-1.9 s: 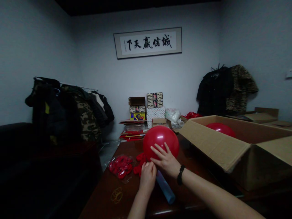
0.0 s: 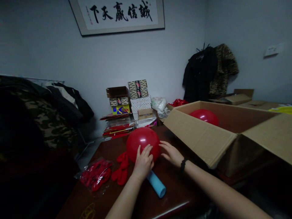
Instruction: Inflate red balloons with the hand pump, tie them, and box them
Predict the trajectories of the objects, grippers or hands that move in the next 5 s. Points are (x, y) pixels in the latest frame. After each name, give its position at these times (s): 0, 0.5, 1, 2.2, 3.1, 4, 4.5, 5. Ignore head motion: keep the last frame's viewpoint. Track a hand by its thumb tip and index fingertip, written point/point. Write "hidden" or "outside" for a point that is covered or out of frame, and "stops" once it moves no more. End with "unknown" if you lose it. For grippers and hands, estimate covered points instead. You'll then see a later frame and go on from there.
inflated red balloon: (143, 147) (144, 145) (147, 142) (150, 143) (112, 149) (115, 152) (122, 154) (120, 153)
left hand: (153, 160)/(154, 159) (151, 161)/(152, 161) (143, 154)/(144, 155) (136, 161)/(137, 161) (126, 147)/(129, 147) (123, 149)/(126, 149) (126, 150)/(130, 149) (125, 151)/(129, 150)
right hand: (163, 154)/(159, 146) (170, 157)/(171, 155) unknown

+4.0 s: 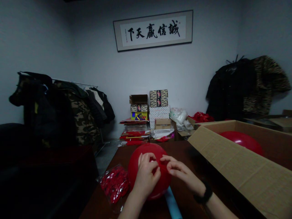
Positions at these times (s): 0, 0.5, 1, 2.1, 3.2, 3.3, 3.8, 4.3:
inflated red balloon: (150, 171) (157, 175) (155, 174) (168, 172) (172, 164) (172, 164) (169, 174) (171, 176)
left hand: (157, 169)/(160, 170) (161, 171)/(166, 172) (161, 173)/(166, 172) (166, 179)/(172, 179) (160, 171)/(161, 172) (161, 171)/(164, 169) (163, 179)/(169, 173) (162, 177)/(166, 177)
right hand: (170, 172)/(171, 175) (169, 168)/(169, 169) (168, 169)/(167, 171) (169, 162)/(167, 155) (169, 172)/(165, 170) (169, 170)/(165, 169) (166, 171)/(163, 171) (164, 179)/(164, 179)

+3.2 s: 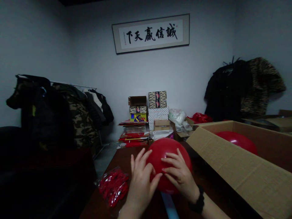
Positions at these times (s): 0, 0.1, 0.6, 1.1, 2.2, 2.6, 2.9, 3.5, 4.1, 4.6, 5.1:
inflated red balloon: (169, 165) (169, 165) (166, 176) (168, 178) (163, 186) (164, 186) (162, 187) (156, 188) (155, 188) (156, 189) (162, 208)
left hand: (157, 172)/(158, 174) (158, 173)/(160, 170) (160, 180)/(166, 174) (158, 178)/(163, 178) (158, 182)/(164, 181) (160, 186)/(163, 185) (155, 190)/(161, 189) (153, 167)/(157, 175) (155, 174)/(162, 168) (159, 188)/(160, 171) (159, 202)/(166, 189)
right hand: (166, 174)/(162, 172) (166, 172)/(162, 171) (163, 172)/(160, 173) (161, 181)/(161, 180) (160, 183)/(160, 182) (161, 186)/(161, 184) (162, 183)/(162, 182) (161, 182)/(160, 183) (162, 184)/(160, 186) (161, 184)/(160, 185) (159, 202)/(158, 198)

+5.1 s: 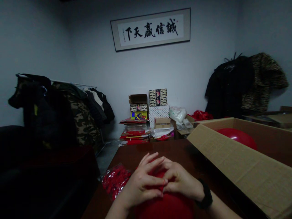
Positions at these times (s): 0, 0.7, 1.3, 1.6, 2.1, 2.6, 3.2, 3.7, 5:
inflated red balloon: (164, 201) (165, 206) (165, 201) (164, 201) (166, 197) (166, 192) (165, 193) (166, 192) (172, 162)
left hand: (162, 196)/(168, 184) (160, 179)/(164, 178) (159, 172)/(166, 170) (160, 172)/(165, 171) (159, 172)/(163, 172) (158, 172)/(162, 172) (157, 168)/(158, 171) (159, 170)/(159, 174) (155, 170)/(159, 171)
right hand: (161, 195)/(161, 192) (162, 183)/(160, 181) (160, 170)/(162, 173) (163, 169)/(164, 173) (170, 164)/(169, 169) (172, 164)/(175, 167) (174, 157)/(171, 164) (161, 179)/(159, 164) (164, 172)/(160, 172)

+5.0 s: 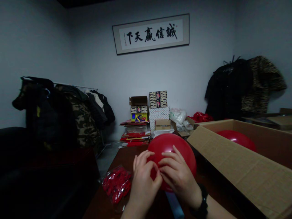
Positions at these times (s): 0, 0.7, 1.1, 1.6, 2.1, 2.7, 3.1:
inflated red balloon: (172, 163) (162, 180) (158, 171) (183, 143) (212, 126) (258, 118) (271, 124)
left hand: (155, 170)/(159, 171) (160, 173)/(164, 171) (162, 181)/(170, 179) (182, 170)/(185, 168) (220, 158)/(221, 159) (249, 145)/(251, 145) (260, 148)/(263, 149)
right hand: (164, 173)/(160, 172) (165, 172)/(162, 172) (172, 179)/(167, 177) (188, 169)/(186, 167) (225, 156)/(222, 156) (257, 140)/(249, 138) (276, 146)/(271, 127)

